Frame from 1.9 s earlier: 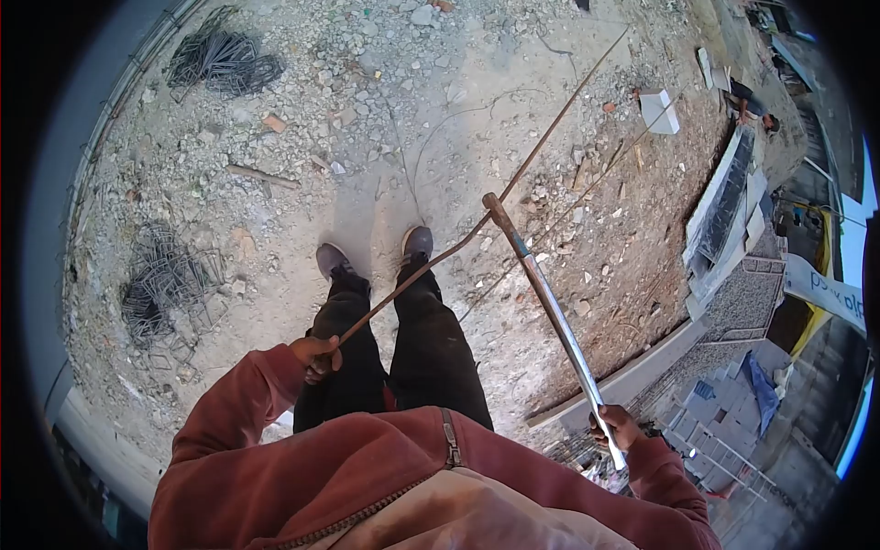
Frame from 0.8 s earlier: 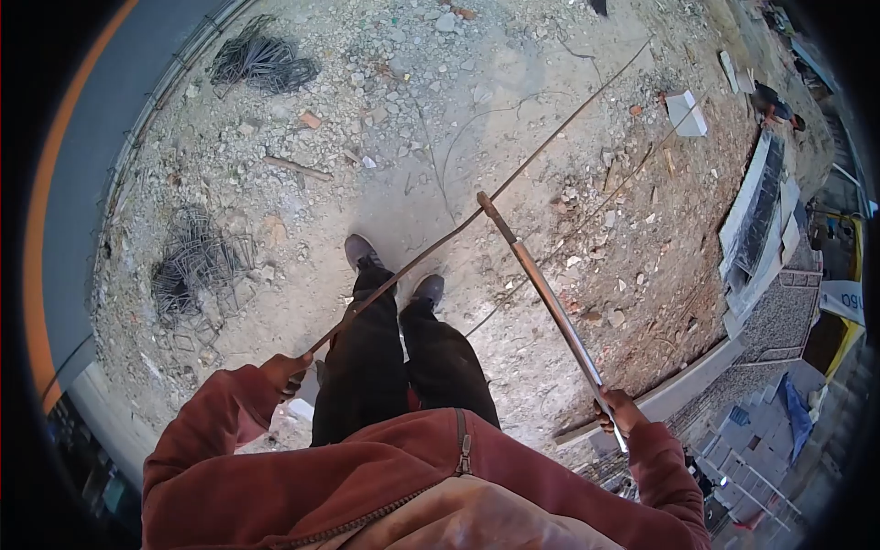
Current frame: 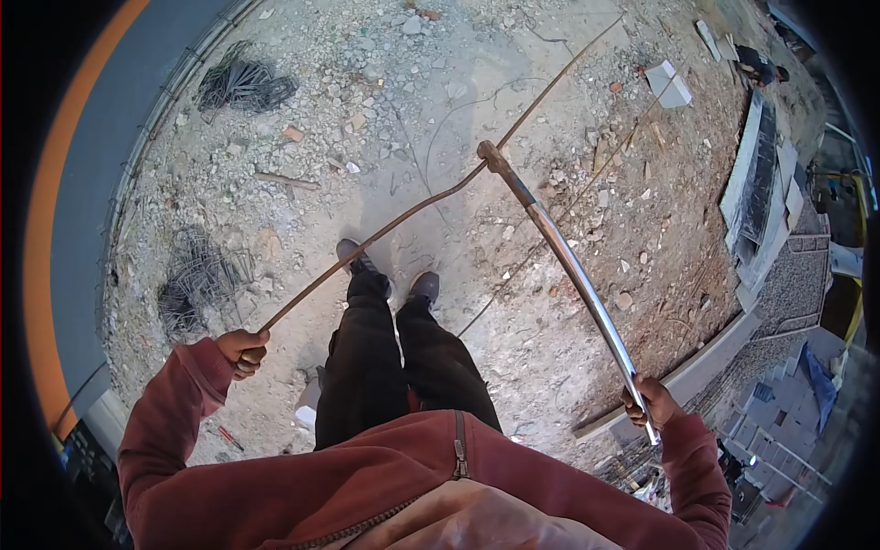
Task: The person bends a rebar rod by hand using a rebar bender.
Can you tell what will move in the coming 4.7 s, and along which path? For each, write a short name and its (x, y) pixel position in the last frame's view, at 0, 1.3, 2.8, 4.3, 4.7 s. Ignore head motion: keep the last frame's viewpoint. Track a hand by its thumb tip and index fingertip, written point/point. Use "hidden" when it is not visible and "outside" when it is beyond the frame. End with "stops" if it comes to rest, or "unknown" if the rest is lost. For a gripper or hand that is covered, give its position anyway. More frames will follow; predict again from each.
long rusty rebar rod: (410, 213) (409, 210) (398, 246) (434, 223) (426, 212)
rebar bender with chrome pipe handle: (575, 271) (575, 268) (504, 250) (590, 273) (585, 274)
left hand: (264, 331)/(241, 355) (264, 317)/(243, 344) (312, 352)/(309, 378) (319, 289)/(296, 317) (309, 283)/(284, 311)
right hand: (642, 375)/(633, 407) (654, 372)/(646, 401) (575, 336)/(574, 369) (651, 370)/(649, 398) (654, 382)/(628, 396)

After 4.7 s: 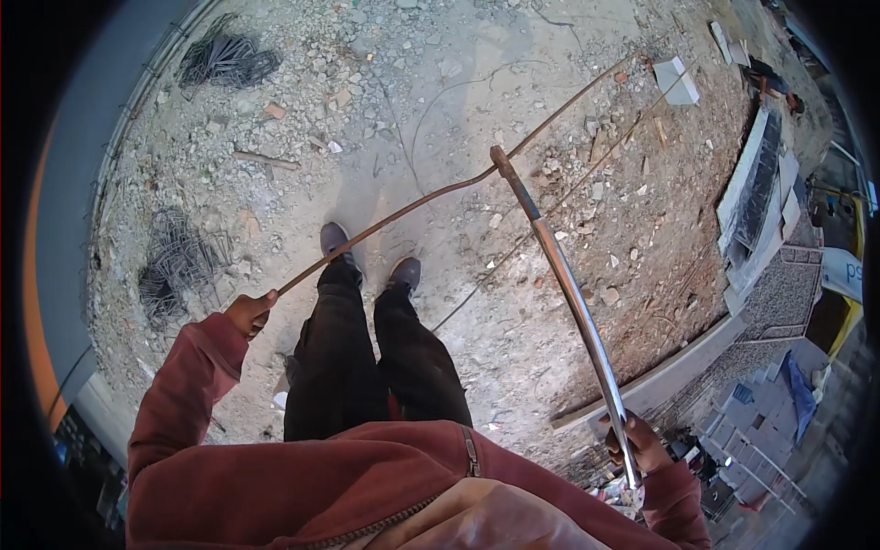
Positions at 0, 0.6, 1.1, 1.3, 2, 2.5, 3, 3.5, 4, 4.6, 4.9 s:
long rusty rebar rod: (403, 212) (400, 200) (374, 196) (356, 186) (312, 205) (326, 224) (333, 237) (351, 243) (353, 221) (350, 202) (362, 161)
rebar bender with chrome pipe handle: (573, 293) (582, 304) (539, 292) (503, 268) (432, 238) (470, 297) (486, 266) (510, 285) (526, 290) (510, 264) (522, 248)
left hand: (275, 291)/(250, 320) (257, 279)/(234, 308) (251, 288)/(243, 310) (245, 283)/(237, 302) (239, 295)/(234, 316) (239, 307)/(229, 327) (282, 289)/(276, 306) (294, 306)/(285, 319) (281, 301)/(268, 316) (249, 295)/(230, 310) (200, 278)/(178, 313)
right hand: (634, 418)/(606, 425) (644, 444)/(619, 460) (606, 436)/(582, 457) (570, 417)/(547, 441) (490, 372)/(474, 400) (513, 395)/(511, 407) (506, 357)/(519, 367) (526, 378)/(538, 387) (536, 404)/(545, 410) (523, 396)/(531, 403) (523, 396)/(529, 402)

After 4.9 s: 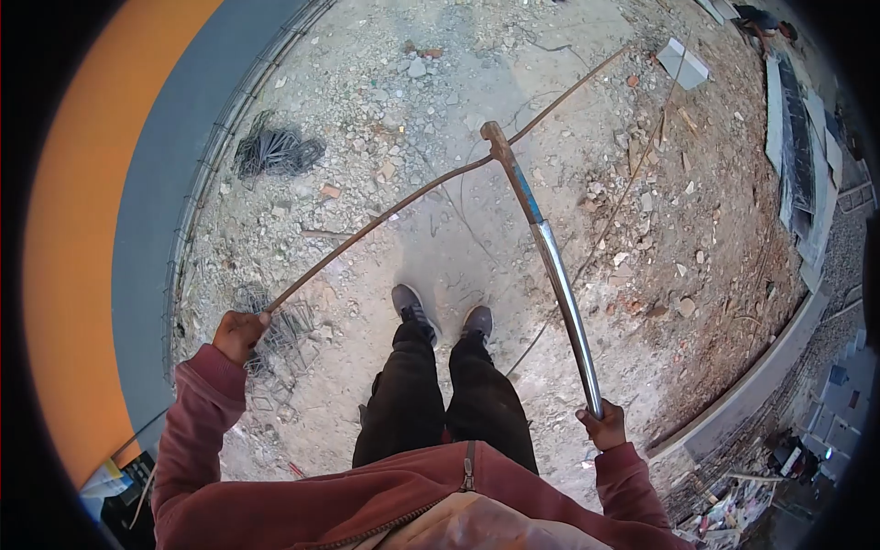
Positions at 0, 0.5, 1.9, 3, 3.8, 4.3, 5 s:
long rusty rebar rod: (384, 217) (428, 224) (412, 296) (408, 287) (422, 287) (414, 276) (426, 287)
rebar bender with chrome pipe handle: (555, 268) (588, 278) (518, 282) (549, 299) (552, 312) (569, 311) (554, 329)
left hand: (268, 315)/(251, 341) (322, 335)/(302, 358) (362, 350)/(367, 364) (352, 335)/(352, 349) (353, 345)/(348, 364) (337, 337)/(322, 359) (348, 357)/(336, 374)
right hand: (578, 413)/(586, 419) (627, 420)/(636, 426) (583, 397)/(578, 434) (626, 397)/(613, 441) (624, 433)/(607, 470) (645, 443)/(626, 476) (623, 454)/(616, 485)

